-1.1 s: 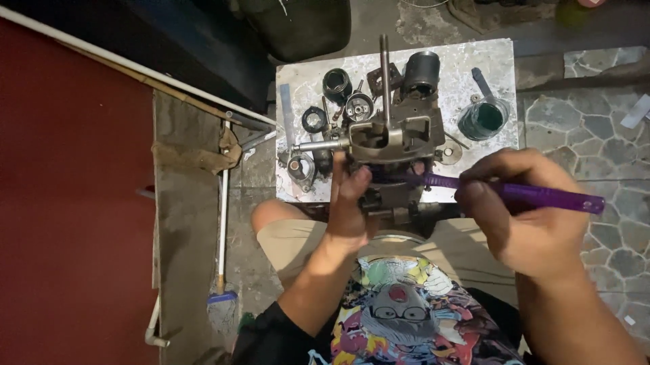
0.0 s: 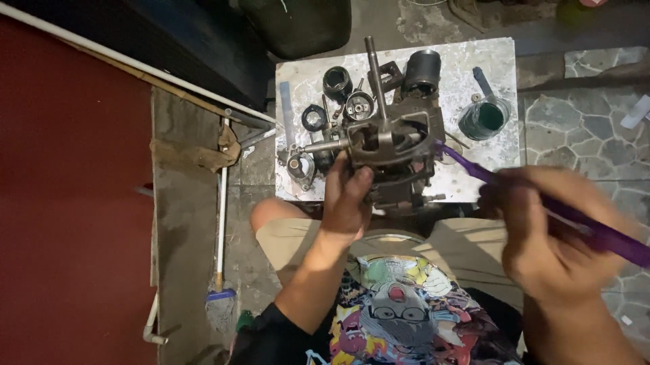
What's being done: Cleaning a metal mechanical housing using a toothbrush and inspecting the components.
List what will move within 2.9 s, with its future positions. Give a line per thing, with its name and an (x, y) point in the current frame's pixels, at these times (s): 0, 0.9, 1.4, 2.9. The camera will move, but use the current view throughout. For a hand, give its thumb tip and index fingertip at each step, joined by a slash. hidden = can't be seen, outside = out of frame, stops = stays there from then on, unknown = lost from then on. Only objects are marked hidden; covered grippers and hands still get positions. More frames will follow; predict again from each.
purple toothbrush: (538, 201) (552, 188) (558, 176) (529, 199)
left hand: (370, 173)/(379, 153) (383, 176)/(389, 160) (388, 171)/(384, 141) (378, 181)/(383, 159)
right hand: (493, 204)/(492, 203) (523, 169)/(516, 169) (531, 159)/(523, 163) (537, 208)/(531, 201)

